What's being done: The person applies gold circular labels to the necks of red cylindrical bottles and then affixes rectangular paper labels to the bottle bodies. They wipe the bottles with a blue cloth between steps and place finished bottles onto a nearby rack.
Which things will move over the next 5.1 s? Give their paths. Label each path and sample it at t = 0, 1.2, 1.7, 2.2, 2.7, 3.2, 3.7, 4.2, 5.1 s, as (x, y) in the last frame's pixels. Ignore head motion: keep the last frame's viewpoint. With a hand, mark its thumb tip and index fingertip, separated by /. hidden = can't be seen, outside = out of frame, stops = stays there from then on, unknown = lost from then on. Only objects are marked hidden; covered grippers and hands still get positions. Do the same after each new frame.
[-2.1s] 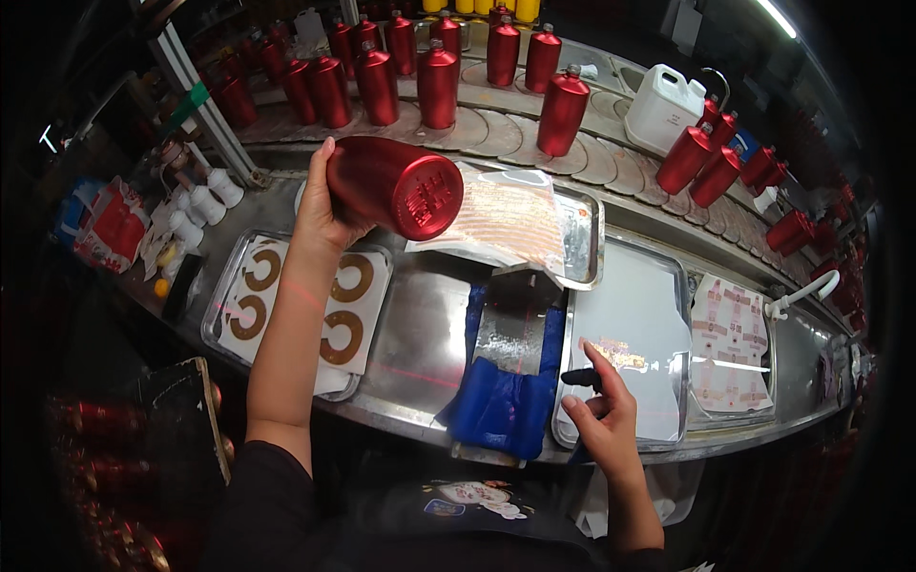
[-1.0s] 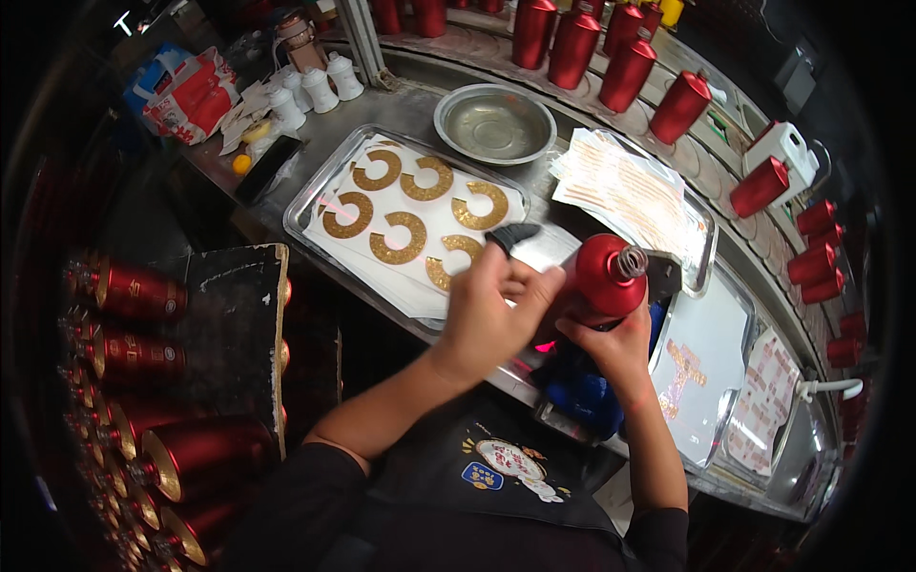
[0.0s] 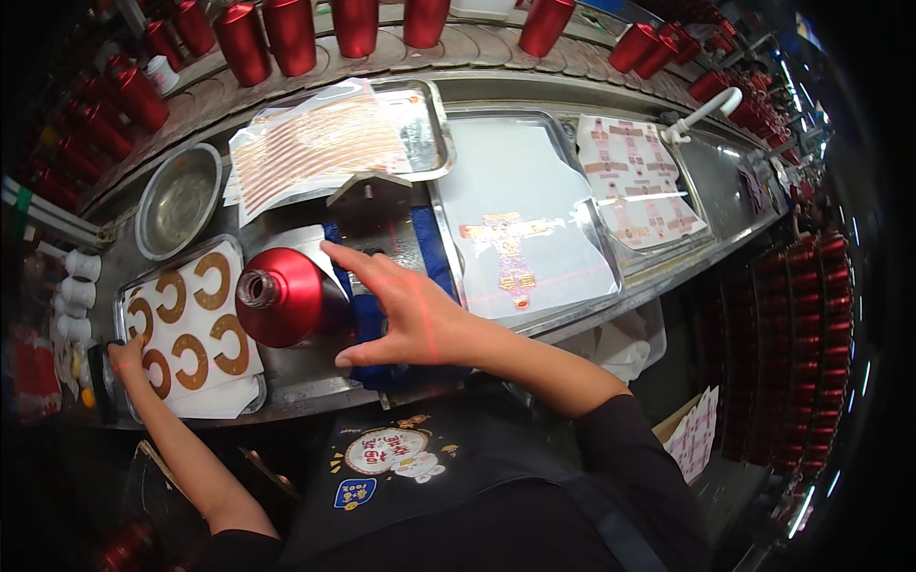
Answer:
gold C-shaped label: (139, 317) (110, 336) (81, 329) (79, 327) (78, 333) (78, 330) (78, 322) stops
blue squeegee card: hidden (634, 232) (632, 235) (614, 192) (610, 198) (607, 202) (632, 218) (634, 230) (628, 217)
left hand: (139, 336)/(122, 344) (88, 335)/(77, 343) (74, 322)/(70, 333) (67, 324)/(64, 335) (66, 332)/(61, 339) (65, 328)/(62, 336) (70, 315)/(65, 326) stops
right hand: (350, 364)/(333, 242) (637, 214)/(648, 206) (632, 220)/(638, 222) (611, 177)/(614, 166) (605, 185)/(608, 168) (604, 188)/(608, 177) (633, 209)/(639, 206) (632, 225)/(643, 222) (621, 198)/(631, 179)

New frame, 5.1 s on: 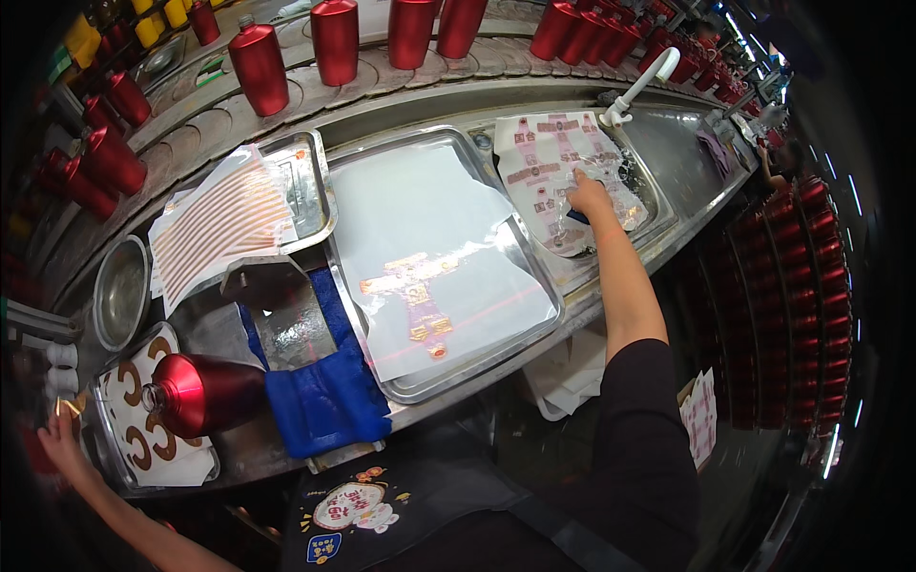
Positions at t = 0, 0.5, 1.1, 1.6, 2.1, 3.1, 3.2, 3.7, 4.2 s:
gold C-shaped label: (70, 408) (71, 412) (73, 402) (75, 408) (77, 405) (81, 407) (83, 403) (90, 345) (226, 249)
blue squeegee card: (578, 216) (542, 160) (534, 170) (534, 187) (536, 191) (590, 215) (593, 212) (586, 193) (366, 403)
pink patterned label sheet: (565, 174) (570, 178) (580, 183) (585, 181) (586, 184) (586, 174) (587, 168) (576, 172) (559, 187)
left hand: (59, 406)/(56, 414) (59, 415)/(58, 425) (61, 401)/(59, 412) (63, 408)/(62, 419) (64, 407)/(62, 420) (69, 409)/(64, 421) (73, 403)/(65, 415) (72, 340)/(50, 314) (193, 231)/(166, 219)
right hand: (567, 197)/(576, 173) (536, 144)/(516, 107) (529, 144)/(532, 133) (525, 164)/(529, 138) (519, 173)/(530, 144) (585, 202)/(592, 197) (592, 197)/(597, 199) (580, 165)/(581, 162) (275, 363)/(246, 323)

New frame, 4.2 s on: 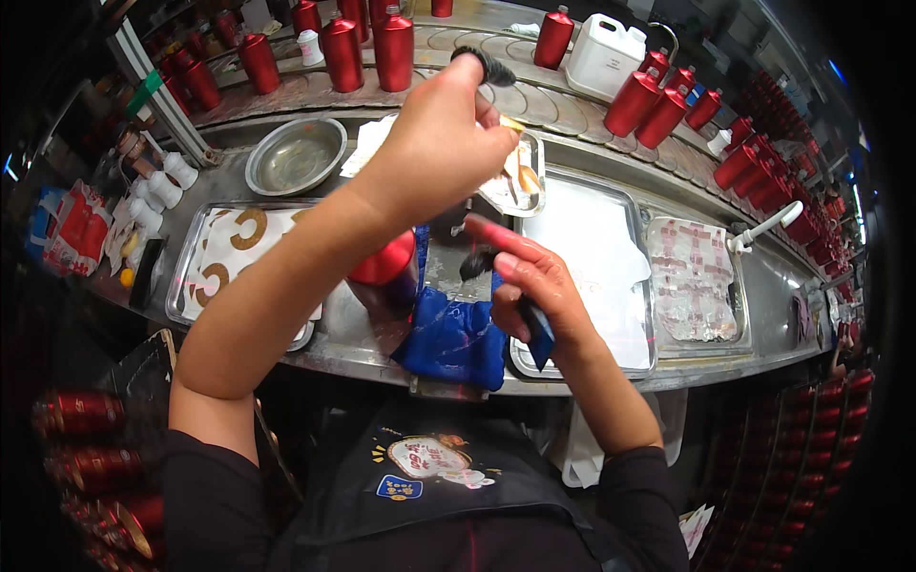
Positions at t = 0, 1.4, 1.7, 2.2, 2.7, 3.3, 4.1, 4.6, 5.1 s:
red metal bottle: (385, 272) (385, 272) (387, 252) stops
gold C-shaped label: (521, 160) (415, 245) (408, 254) (410, 259) (408, 262) (399, 265) (402, 264) (398, 264) (383, 260)
blue squeegee card: (538, 333) (480, 278) hidden hidden hidden hidden hidden hidden hidden
left hand: (510, 132)/(484, 112) (357, 238)/(340, 218) (361, 260)/(344, 226) (379, 266)/(357, 225) (376, 263)/(354, 221) (374, 262)/(349, 244) (368, 255)/(354, 234) (369, 277)/(359, 250) (419, 302)/(401, 276)
right hand: (496, 260)/(467, 227) (438, 214)/(443, 170) (423, 246)/(451, 164) (421, 250)/(447, 164) (420, 238)/(435, 169) (410, 246)/(427, 173) (411, 244)/(425, 169) (409, 249)/(425, 167) (413, 231)/(420, 171)

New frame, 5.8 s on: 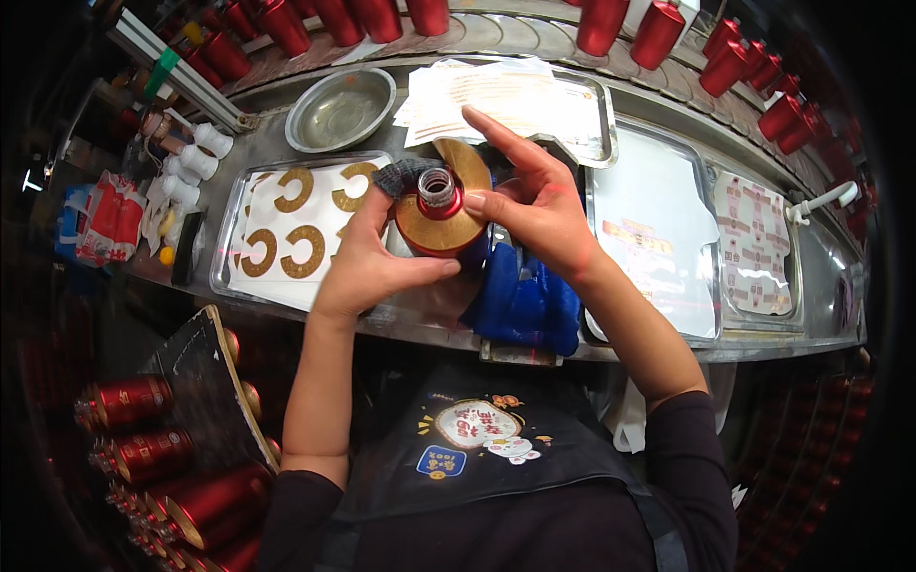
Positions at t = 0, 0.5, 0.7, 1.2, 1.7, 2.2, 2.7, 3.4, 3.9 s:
red metal bottle: (441, 222) (442, 235) (439, 237) stops
gold C-shaped label: (442, 226) (445, 244) (441, 246) (450, 235) (446, 254) (446, 251) (447, 251) (443, 250) (446, 241)
blue squeegee card: hidden hidden hidden (529, 252) hidden hidden hidden hidden (542, 229)
left hand: (465, 267)/(432, 172) (463, 291)/(431, 181) (458, 284)/(433, 189) (446, 243)/(429, 185) (440, 251)/(432, 191) (438, 258)/(429, 194) (442, 256)/(432, 193) (445, 244)/(435, 190) (445, 254)/(436, 189)
right hand: (467, 206)/(467, 117) (468, 213)/(472, 122) (469, 216)/(473, 124) (490, 188)/(492, 124) (459, 244)/(468, 210) (454, 260)/(467, 204) (461, 246)/(468, 208) (453, 234)/(467, 203) (547, 173)/(532, 178)

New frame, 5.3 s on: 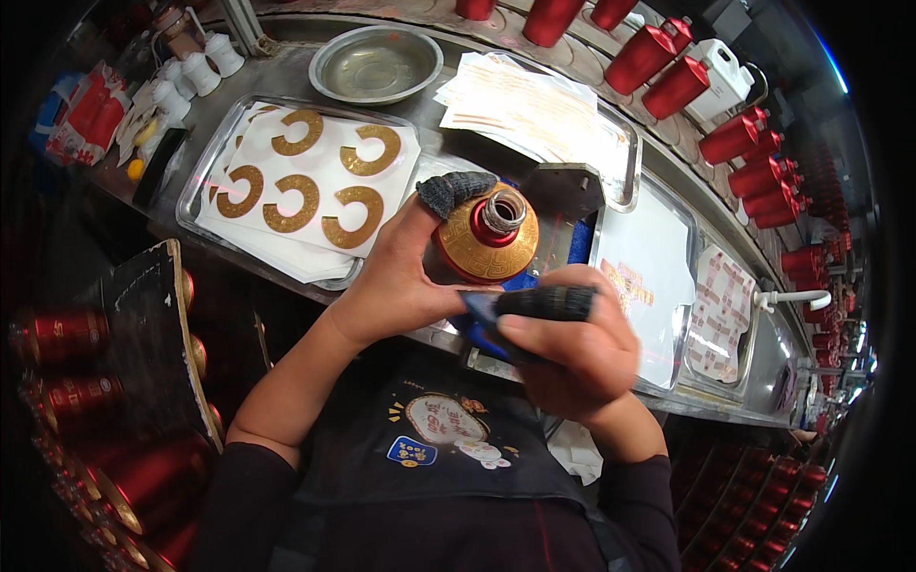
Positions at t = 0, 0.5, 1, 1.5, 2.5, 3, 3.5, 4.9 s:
blue squeegee card: (490, 315) (517, 276) (530, 278) (523, 275) (516, 269) (530, 286) (538, 198) (505, 152)
left hand: (497, 288)/(481, 187) (519, 277)/(488, 194) (528, 285)/(463, 172) (515, 293)/(497, 191) (502, 282)/(486, 189) (505, 273)/(469, 193) (465, 297)/(480, 198) (467, 315)/(461, 180)
right hand: (504, 326)/(504, 324) (533, 286)/(529, 269) (521, 282)/(545, 273) (509, 286)/(533, 273) (508, 281)/(517, 263) (534, 295)/(540, 272) (529, 196)/(546, 186) (479, 153)/(498, 140)

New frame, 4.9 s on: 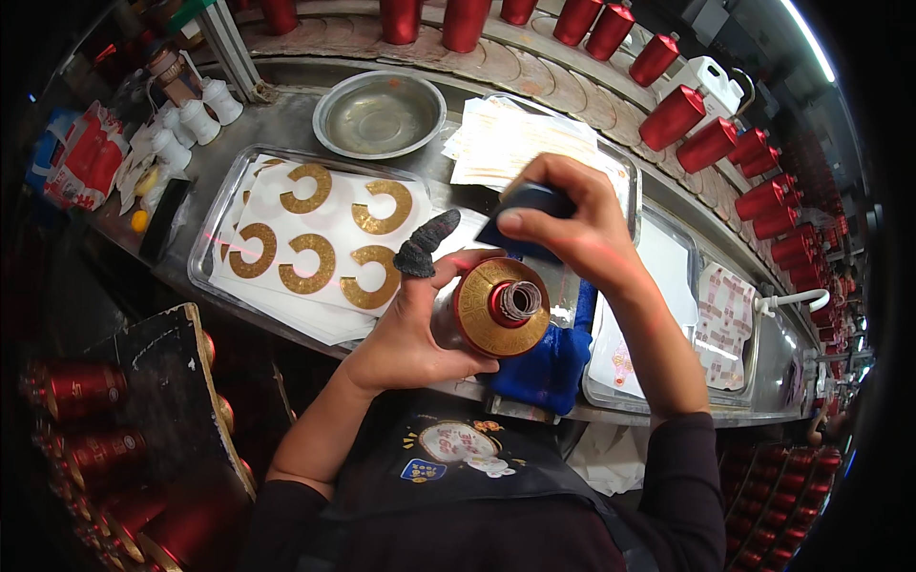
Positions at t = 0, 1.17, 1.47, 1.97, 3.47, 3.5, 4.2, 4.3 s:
red metal bottle: (490, 305) (504, 296) (506, 282) (565, 343) (568, 329) stops
gold C-shaped label: (498, 323) (510, 305) (516, 285) (589, 272) (598, 261) stops
blue squeegee card: (521, 219) (490, 362) (565, 349) hidden (678, 303) (687, 303) hidden hidden
left hand: (489, 369)/(477, 242) (520, 324)/(471, 255) (516, 314)/(480, 235) (596, 329)/(545, 274) (659, 177)/(679, 163) (694, 208)/(714, 193) (520, 395)/(515, 341) (518, 391)/(512, 350)
right hand: (497, 224)/(512, 206) (510, 377)/(507, 361) (563, 355)/(576, 322) (564, 379)/(580, 335) (685, 259)/(698, 219) (699, 251)/(712, 208) (566, 406)/(571, 407) (562, 403)/(568, 405)

